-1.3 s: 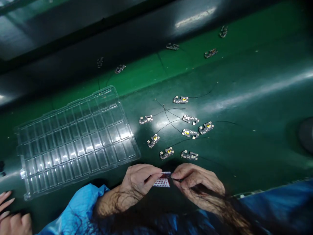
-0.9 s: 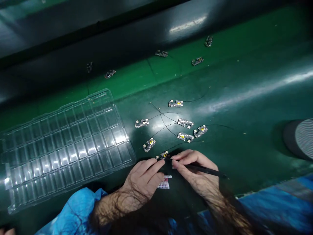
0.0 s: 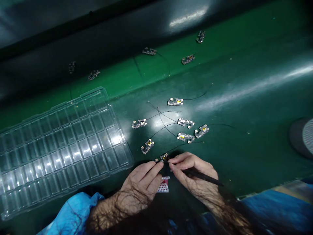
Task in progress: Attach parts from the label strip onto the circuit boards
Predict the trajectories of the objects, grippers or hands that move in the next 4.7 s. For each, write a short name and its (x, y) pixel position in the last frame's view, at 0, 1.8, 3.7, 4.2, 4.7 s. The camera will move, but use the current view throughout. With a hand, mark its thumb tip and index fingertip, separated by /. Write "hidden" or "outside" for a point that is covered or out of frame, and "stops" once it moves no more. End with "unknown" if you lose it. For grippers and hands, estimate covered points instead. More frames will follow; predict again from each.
label strip: (163, 185) hidden (154, 186) (155, 187) (152, 180)
black tweezers: (198, 175) hidden hidden (188, 195) (199, 167)
small circuit board with wire: (162, 159) (130, 37) (100, 51) stops
right hand: (172, 165)/(179, 174) (136, 34)/(140, 54) unknown

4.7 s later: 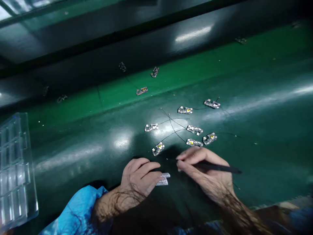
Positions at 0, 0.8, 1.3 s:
black tweezers: (211, 167) (188, 150) (188, 151)
left hand: (161, 175)/(161, 175) (158, 167)/(156, 170) (160, 165)/(157, 168)
right hand: (176, 163)/(186, 169) (165, 149)/(171, 153) (165, 148)/(170, 154)

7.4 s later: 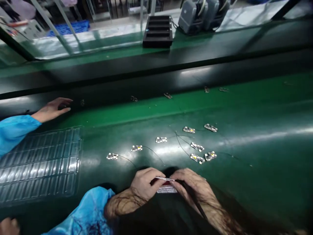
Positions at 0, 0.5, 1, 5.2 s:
black tweezers: (193, 198) hidden hidden (191, 168)
small circuit board with wire: (168, 96) (168, 96) (158, 97) (128, 102)

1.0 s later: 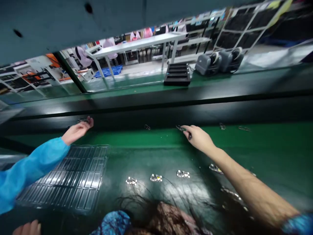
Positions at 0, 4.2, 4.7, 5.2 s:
small circuit board with wire: (180, 128) (154, 130) stops
small circuit board with wire: (156, 178) hidden hidden (190, 233)
right hand: (185, 133)/(181, 130) (197, 206)/(205, 215) stops

